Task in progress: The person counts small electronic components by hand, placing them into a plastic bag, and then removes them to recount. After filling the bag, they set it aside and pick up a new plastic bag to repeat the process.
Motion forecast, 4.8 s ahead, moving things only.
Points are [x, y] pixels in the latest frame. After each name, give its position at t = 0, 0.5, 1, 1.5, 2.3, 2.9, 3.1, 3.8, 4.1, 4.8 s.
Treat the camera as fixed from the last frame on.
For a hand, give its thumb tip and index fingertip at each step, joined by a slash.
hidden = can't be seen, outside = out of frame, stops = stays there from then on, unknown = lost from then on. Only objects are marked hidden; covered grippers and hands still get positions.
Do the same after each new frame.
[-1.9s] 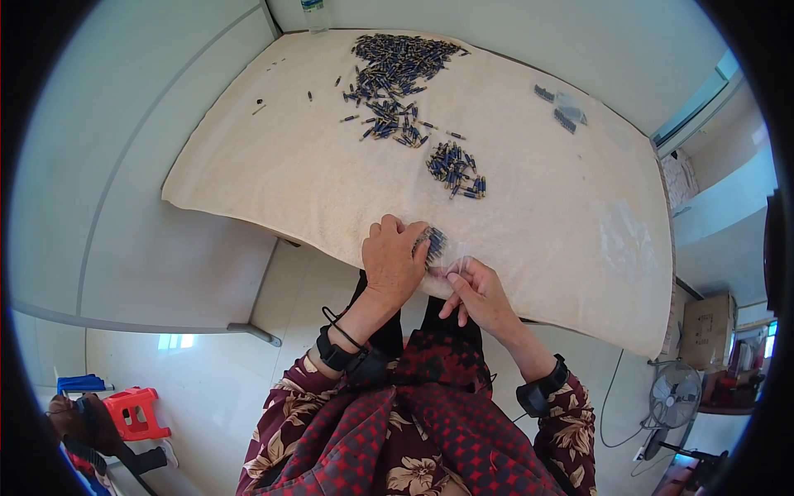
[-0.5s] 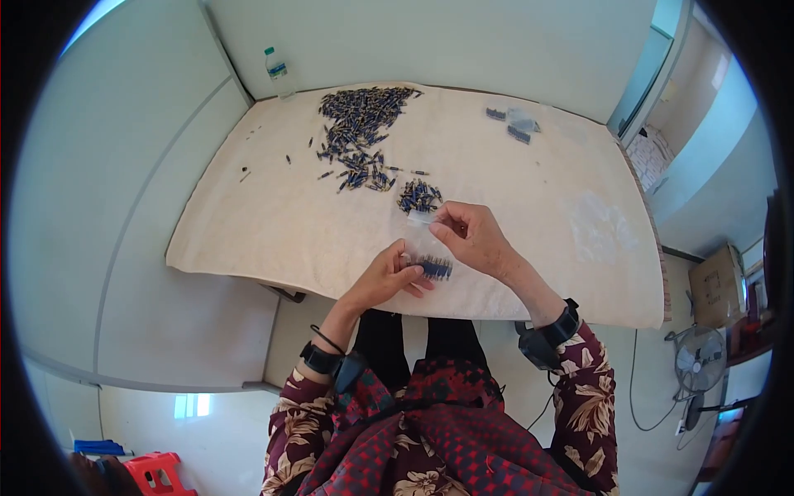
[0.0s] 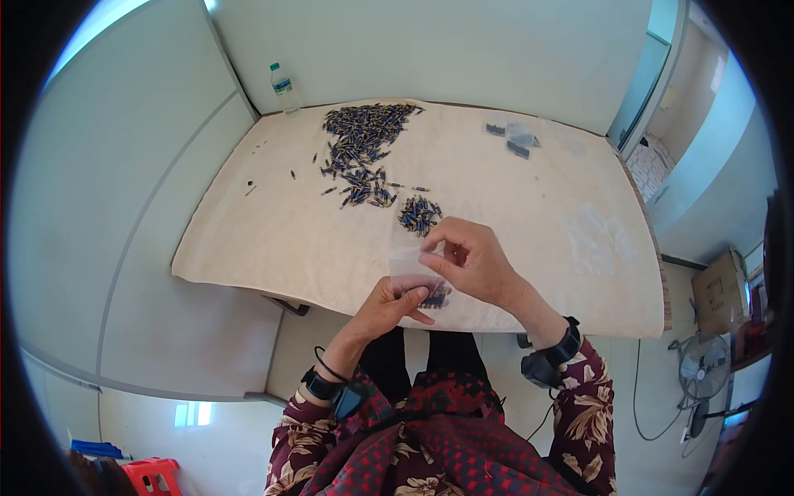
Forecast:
clear plastic bag of components: [418, 275] [434, 309] [435, 319] [442, 323] [492, 205] [496, 121] [499, 130] stops
clear plastic zip bag: hidden hidden hidden hidden hidden hidden hidden hidden [586, 264] [444, 283]
left hand: [426, 290]/[442, 285] [436, 310]/[456, 306] [435, 319]/[455, 316] [438, 322]/[459, 320] [411, 299]/[412, 290] [412, 295]/[409, 290] [409, 293]/[408, 288] [407, 294]/[408, 292] [409, 294]/[409, 292] [411, 300]/[415, 290]
right hand: [431, 254]/[431, 249] [445, 284]/[435, 285] [444, 292]/[432, 290] [442, 281]/[430, 275] [500, 183]/[489, 189] [499, 101]/[496, 110] [505, 103]/[515, 104] [621, 224]/[624, 221] [575, 267]/[588, 264] [484, 267]/[469, 271]

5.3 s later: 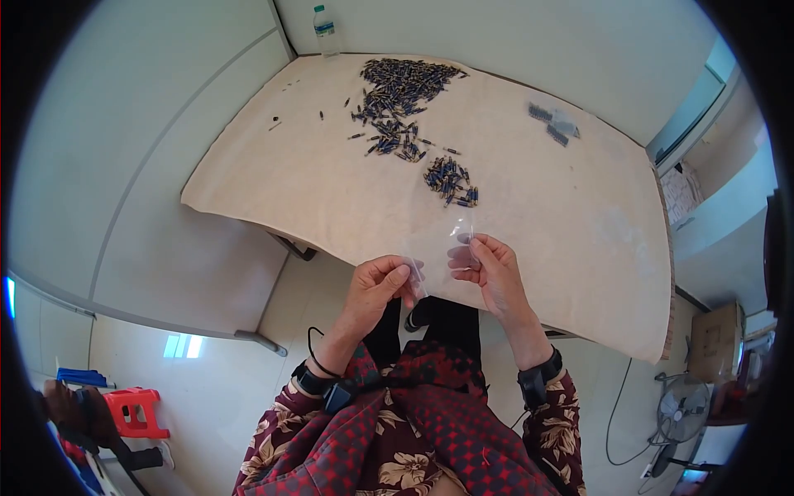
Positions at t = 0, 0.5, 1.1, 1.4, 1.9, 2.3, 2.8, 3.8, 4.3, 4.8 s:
clear plastic zip bag: [439, 254] [433, 266] [409, 272] [420, 277] [431, 277] [427, 247] [404, 273] [413, 270] [404, 268] [404, 268]
left hand: [405, 267]/[418, 268] [410, 269]/[412, 278] [418, 274]/[411, 282] [410, 276]/[400, 284] [423, 283]/[413, 289] [399, 266]/[392, 235] [404, 285]/[391, 223] [425, 302]/[408, 238] [387, 262]/[389, 243] [369, 256]/[374, 255]
right hand: [475, 241]/[460, 238] [455, 266]/[465, 242] [427, 277]/[429, 262] [439, 267]/[445, 256] [449, 254]/[455, 255] [442, 252]/[451, 268] [406, 275]/[415, 259] [431, 264]/[432, 253] [425, 260]/[427, 249] [439, 265]/[435, 241]

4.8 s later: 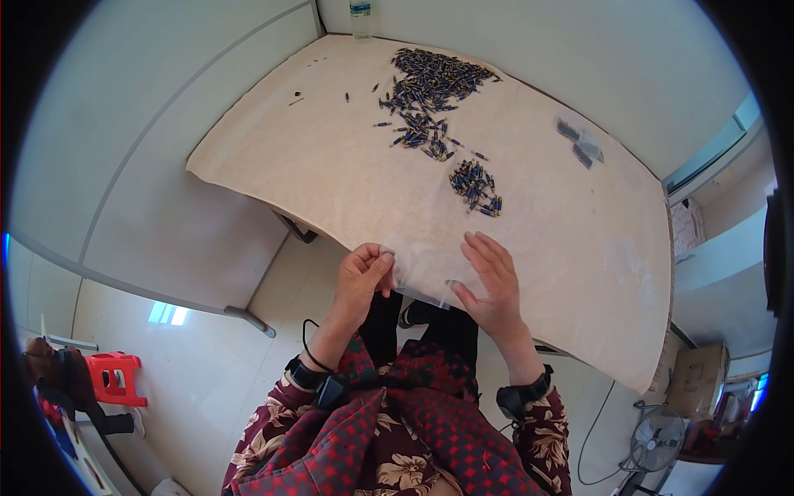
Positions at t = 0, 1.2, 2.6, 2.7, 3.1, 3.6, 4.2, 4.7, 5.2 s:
clear plastic zip bag: [424, 273] [425, 288] [419, 271] [418, 262] [437, 243] [457, 249] stops
pair of blue and gold connectors: hidden hidden hidden hidden hidden hidden hidden [499, 185] [507, 202]
left hand: [388, 255]/[393, 255] [384, 261]/[399, 258] [415, 255]/[423, 228] [417, 251]/[416, 221] [423, 256]/[393, 204] [447, 252]/[452, 211] [469, 188]/[463, 184] [457, 188]/[457, 190] [468, 187]/[471, 190]
right hand: [461, 275]/[464, 251] [449, 315]/[435, 303] [424, 314]/[423, 276] [433, 300]/[429, 275] [470, 258]/[467, 252] [491, 263]/[497, 248] [487, 183]/[487, 172] [500, 190]/[497, 190] [513, 200]/[504, 196]

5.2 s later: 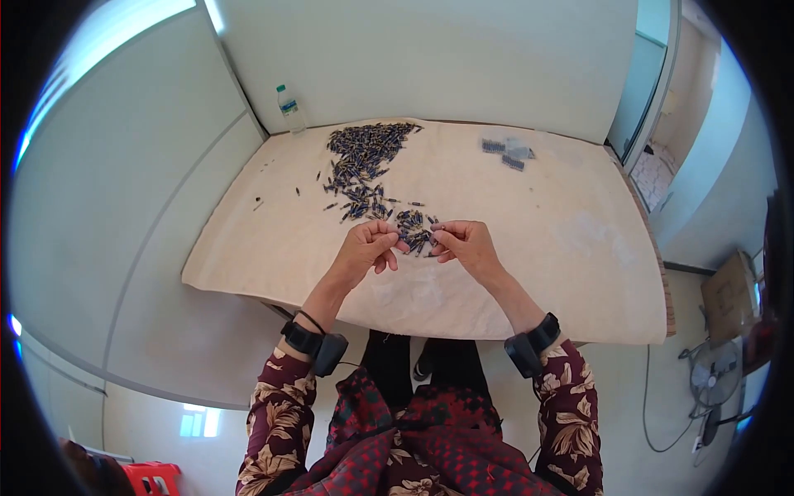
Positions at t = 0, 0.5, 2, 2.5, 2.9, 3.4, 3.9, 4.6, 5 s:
clear plastic zip bag: [407, 290] [407, 290] [423, 292] [420, 292] [419, 302] stops
pair of blue and gold connectors: [433, 233] [420, 259] [458, 279] [448, 282] [437, 297] [433, 304] [430, 304] [427, 305] [423, 312]
left hand: [394, 234]/[398, 236] [420, 261]/[421, 257] [425, 284]/[440, 279] [427, 281]/[430, 279] [432, 284]/[435, 281] [432, 289]/[434, 287] [432, 295]/[435, 291] [416, 316]/[413, 304] [418, 324]/[412, 307]
right hand: [436, 229]/[431, 230] [424, 259]/[427, 258] [466, 277]/[464, 276] [457, 281]/[454, 281] [446, 294]/[445, 295] [442, 306]/[439, 306] stops

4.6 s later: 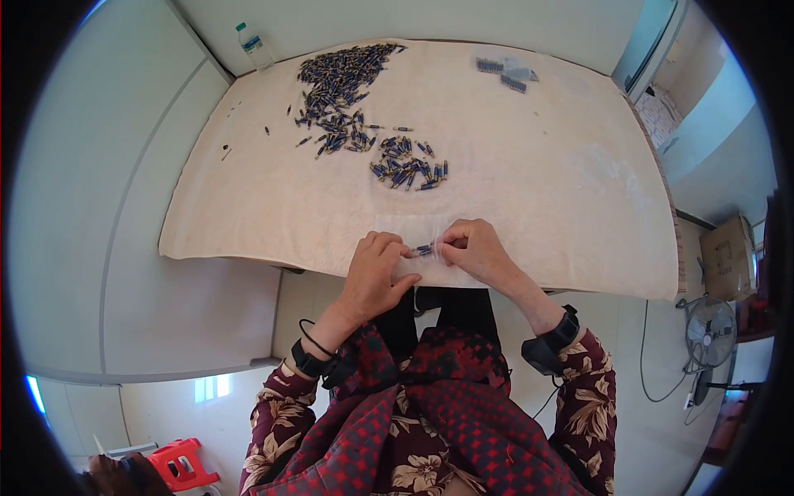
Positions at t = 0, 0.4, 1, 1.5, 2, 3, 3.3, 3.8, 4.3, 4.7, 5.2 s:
pair of blue and gold connectors: hidden hidden hidden hidden hidden [445, 170] [457, 164] [420, 201] [406, 213] [410, 226] [414, 228]
left hand: [410, 265]/[406, 251] [414, 273]/[406, 254] [415, 271]/[414, 253] [419, 272]/[415, 250] [416, 273]/[413, 255] [400, 256]/[396, 247] [406, 252]/[403, 242] [413, 218]/[418, 211] [393, 214]/[399, 203] [399, 225]/[392, 185] [405, 222]/[401, 191]
right hand: [438, 249]/[438, 252] [438, 255]/[438, 254] [447, 262]/[437, 254] [440, 269]/[434, 259] [441, 247]/[436, 243] [442, 176]/[448, 171] [451, 173]/[453, 172] [418, 194]/[416, 187] [418, 208]/[411, 196] [411, 227]/[404, 213] [414, 229]/[408, 217]

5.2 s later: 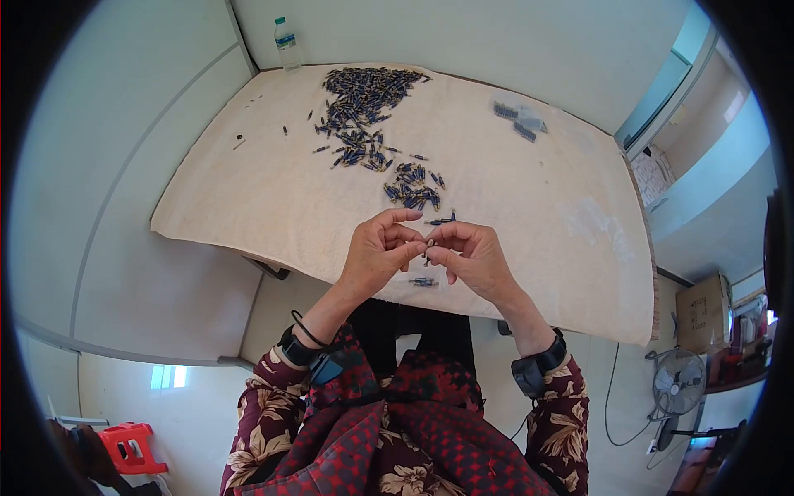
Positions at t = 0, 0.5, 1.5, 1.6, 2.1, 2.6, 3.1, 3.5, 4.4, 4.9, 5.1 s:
clear plastic zip bag: [418, 272] [418, 272] [442, 271] [442, 272] [441, 272] [441, 272] [435, 271] [424, 265] [414, 268] stops
pair of blue and gold connectors: [428, 250] [436, 246] [473, 267] [471, 269] [452, 269] [442, 263] [437, 270] [432, 269] [421, 279] stops
left hand: [421, 244]/[421, 214] [430, 254]/[435, 259] [430, 271]/[453, 267] [432, 271]/[451, 268] [435, 270]/[437, 267] [433, 270]/[436, 267] [432, 272]/[435, 267] [410, 287]/[414, 275] [407, 288]/[415, 270] [410, 291]/[420, 270] [414, 293]/[422, 271]
right hand: [429, 251]/[424, 240] [443, 242]/[438, 233] [483, 266]/[482, 269] [481, 268]/[481, 271] [462, 269]/[462, 273] [450, 266]/[448, 269] [445, 272]/[444, 272] [443, 272]/[443, 272] [436, 283]/[440, 282] stops

